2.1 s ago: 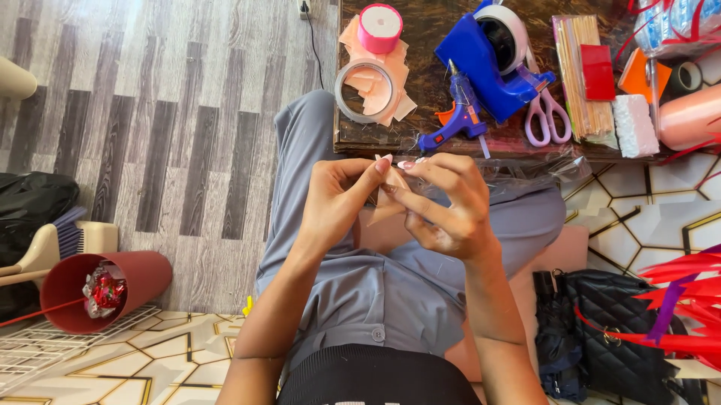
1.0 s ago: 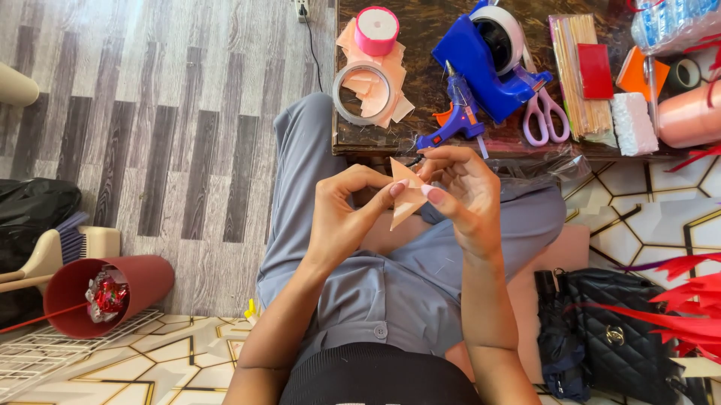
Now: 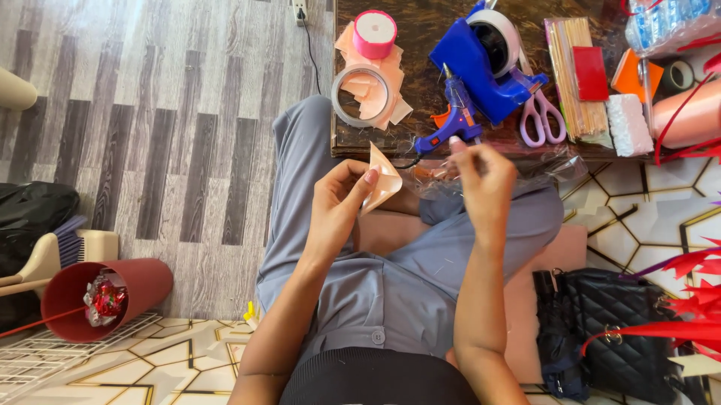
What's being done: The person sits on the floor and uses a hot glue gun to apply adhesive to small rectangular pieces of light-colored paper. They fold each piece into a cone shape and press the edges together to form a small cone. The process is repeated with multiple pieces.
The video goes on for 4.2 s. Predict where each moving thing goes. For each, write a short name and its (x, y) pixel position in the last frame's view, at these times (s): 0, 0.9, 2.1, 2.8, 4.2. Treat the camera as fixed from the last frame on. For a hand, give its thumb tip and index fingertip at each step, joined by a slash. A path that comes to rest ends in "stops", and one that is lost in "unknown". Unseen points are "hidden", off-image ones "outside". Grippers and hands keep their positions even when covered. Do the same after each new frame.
folded peach paper piece: (382, 180) (398, 185) (372, 164) (372, 164) (365, 160)
blue hot glue gun: (458, 114) (458, 116) (449, 161) (438, 158) (459, 165)
left hand: (376, 171)/(380, 177) (398, 188)/(398, 180) (365, 169)/(365, 159) (364, 169)/(367, 158) (356, 167)/(348, 149)
right hand: (451, 146)/(450, 157) (423, 139)/(415, 160) (430, 175)/(449, 169) (426, 172)/(443, 173) (434, 176)/(454, 180)

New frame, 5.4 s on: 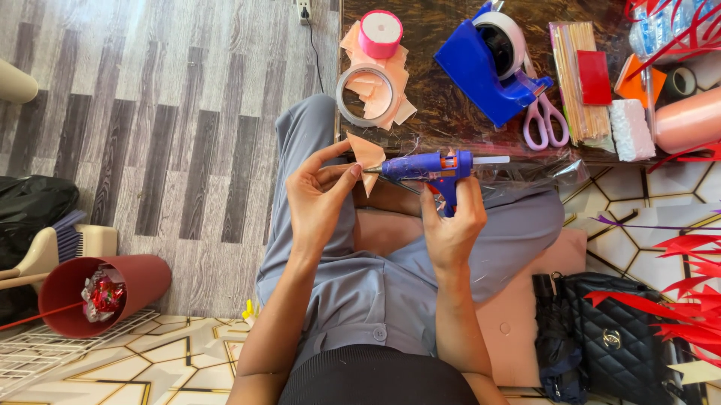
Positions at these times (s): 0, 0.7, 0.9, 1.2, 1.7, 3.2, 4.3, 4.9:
folded peach paper piece: (368, 160) (365, 159) (363, 158) (367, 160) (375, 161) (416, 165) stops
blue hot glue gun: (436, 170) (430, 177) (430, 177) (471, 149) (470, 114) (461, 109) stops
left hand: (360, 167)/(349, 140) (358, 167)/(347, 141) (356, 165)/(345, 140) (357, 167)/(345, 139) (365, 168)/(355, 141) (403, 171)/(395, 136) (408, 190)/(396, 144) (411, 188)/(394, 143)
right hand: (426, 179)/(444, 176) (423, 182)/(445, 181) (422, 179)/(446, 178) (441, 166)/(467, 160) (439, 165)/(484, 132) (416, 193)/(425, 186) (421, 184)/(435, 182) (413, 181)/(431, 183)

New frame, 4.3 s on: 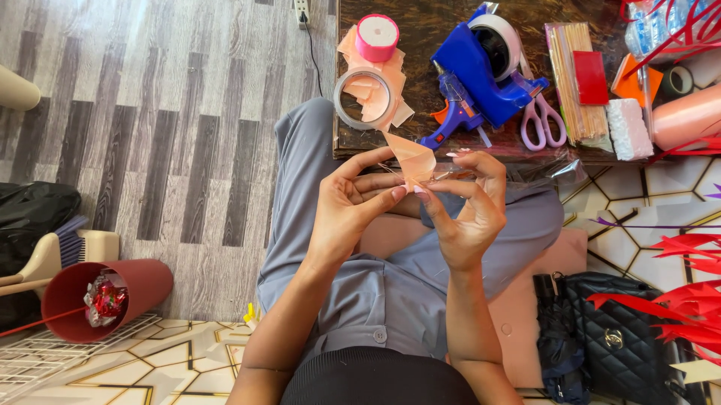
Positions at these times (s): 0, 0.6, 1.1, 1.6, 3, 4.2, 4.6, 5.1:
folded peach paper piece: (413, 161) (409, 163) (408, 171) (411, 170) (399, 185) (408, 205) (408, 203) (403, 198)
left hand: (406, 191)/(394, 145) (409, 189)/(392, 144) (405, 191)/(388, 143) (404, 191)/(392, 142) (394, 178)/(399, 172) (397, 187)/(407, 182) (401, 194)/(409, 181) (400, 184)/(405, 173)
right hand: (418, 184)/(432, 182) (411, 182)/(429, 184) (442, 180)/(444, 163) (422, 169)/(437, 140) (408, 188)/(412, 164) (416, 187)/(411, 180) (416, 181)/(409, 177) (410, 183)/(409, 172)

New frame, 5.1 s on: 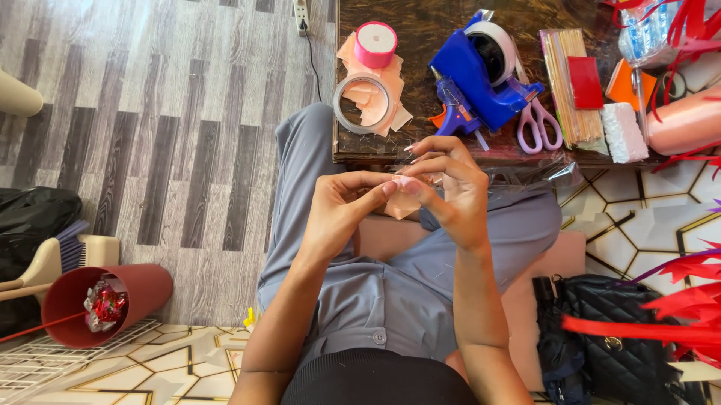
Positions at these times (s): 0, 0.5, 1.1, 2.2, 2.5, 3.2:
folded peach paper piece: (402, 199) (406, 199) (408, 195) (475, 165) (462, 169) hidden
left hand: (399, 185)/(404, 175) (405, 190)/(404, 182) (403, 193)/(404, 188) (366, 175)/(360, 170) (370, 169)/(370, 173) (430, 212)/(438, 208)
right hand: (409, 184)/(408, 173) (410, 180)/(415, 174) (413, 180)/(415, 176) (486, 164)/(494, 161) (471, 167)/(473, 165) (468, 206)/(473, 212)

